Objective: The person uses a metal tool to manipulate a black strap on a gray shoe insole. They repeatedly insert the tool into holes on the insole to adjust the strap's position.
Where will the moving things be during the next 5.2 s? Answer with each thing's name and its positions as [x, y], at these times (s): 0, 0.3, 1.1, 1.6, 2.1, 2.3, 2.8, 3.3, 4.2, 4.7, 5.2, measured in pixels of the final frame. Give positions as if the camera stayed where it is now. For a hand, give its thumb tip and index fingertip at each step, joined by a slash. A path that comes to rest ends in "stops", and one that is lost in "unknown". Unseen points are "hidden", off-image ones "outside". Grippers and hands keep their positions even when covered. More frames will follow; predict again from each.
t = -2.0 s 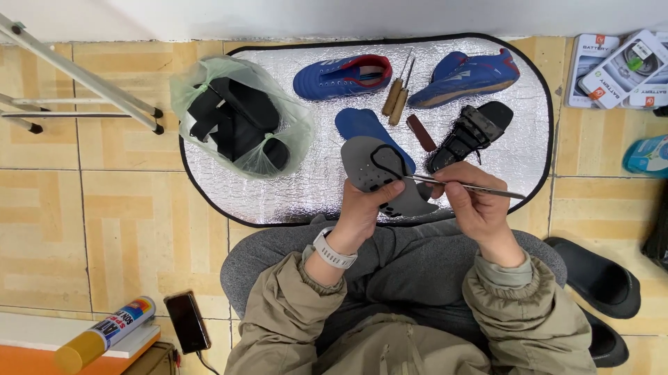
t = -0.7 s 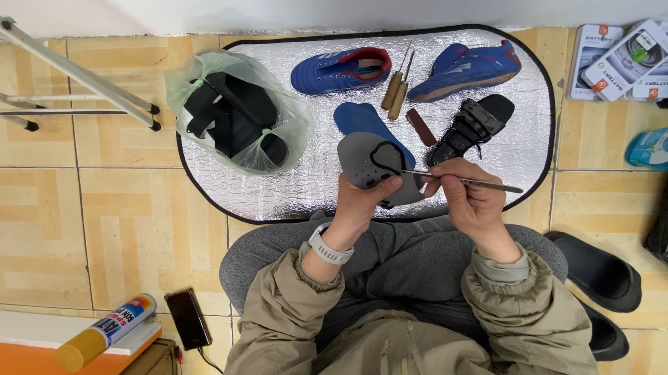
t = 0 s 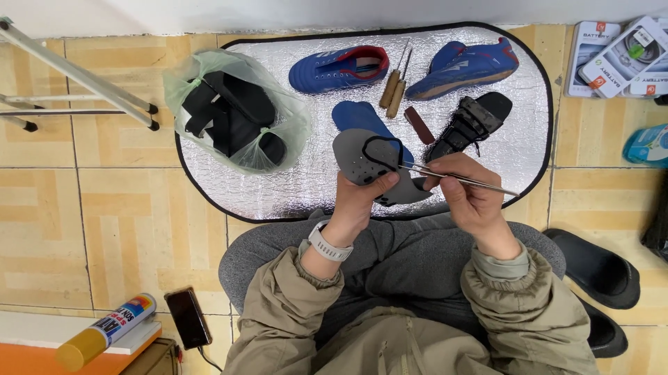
metal tweezers: [459, 179] [456, 181] [455, 183] [454, 186] [454, 179] [466, 171] [462, 178] [450, 185] [454, 185] [445, 193] [449, 191]
right hand: [444, 174]/[433, 167] [440, 175]/[427, 172] [439, 177]/[428, 170] [439, 179]/[426, 172] [438, 174]/[425, 168] [457, 168]/[439, 164] [452, 174]/[437, 164] [445, 185]/[425, 171] [449, 185]/[428, 172] [439, 195]/[421, 178] [440, 185]/[424, 174]

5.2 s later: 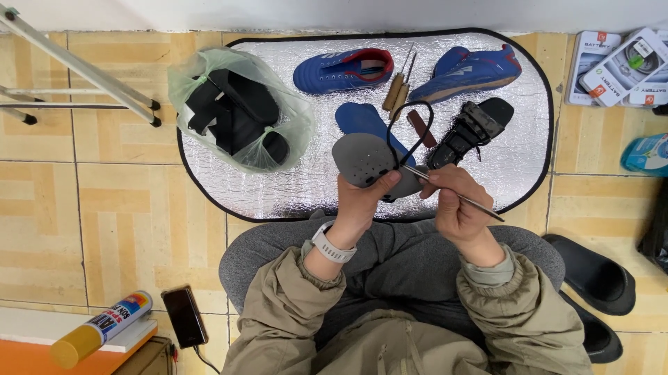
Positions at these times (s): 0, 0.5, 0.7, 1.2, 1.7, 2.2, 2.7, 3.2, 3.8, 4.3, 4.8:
gray perforated insole with black cord: [372, 167] [376, 165] [375, 165] [383, 187] [388, 194] [383, 187] [379, 176] [421, 196] [413, 159] [401, 160] [393, 160]
metal tweezers: [454, 194] [505, 152] [492, 171] [474, 200] [442, 212] [475, 197] [430, 181] [445, 177] [515, 165] [434, 194] [413, 192]
left hand: [396, 172]/[386, 154] [396, 178]/[387, 159] [391, 175]/[387, 161] [369, 189]/[388, 188] [372, 190]/[390, 193] [378, 184]/[382, 183] [380, 179]/[392, 186] [403, 199]/[400, 148] [399, 171]/[403, 151] [378, 154]/[383, 147] [375, 153]/[380, 147]
right hand: [445, 188]/[429, 177] [499, 144]/[486, 139] [489, 164]/[473, 157] [469, 204]/[445, 192] [428, 218]/[416, 205] [479, 203]/[460, 188] [443, 172]/[427, 180] [448, 158]/[440, 178] [510, 166]/[491, 160] [421, 189]/[425, 188] [415, 188]/[404, 191]

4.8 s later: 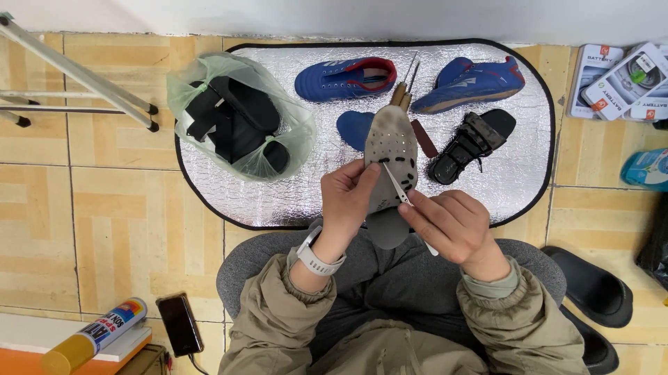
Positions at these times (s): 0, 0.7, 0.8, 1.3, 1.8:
gray perforated insole with black cord: [390, 173] [393, 171] [396, 172] [411, 169] [397, 159]
metal tweezers: [410, 208] [410, 208] [412, 209] [426, 204] [434, 197]
left hand: [372, 165]/[378, 159] [377, 171]/[383, 162] [381, 172]/[386, 164] [390, 175]/[399, 174] [377, 168]/[383, 162]
right hand: [413, 205]/[401, 207] [406, 203]/[401, 206] [409, 204]/[401, 206] [430, 211]/[416, 206] [429, 201]/[429, 191]

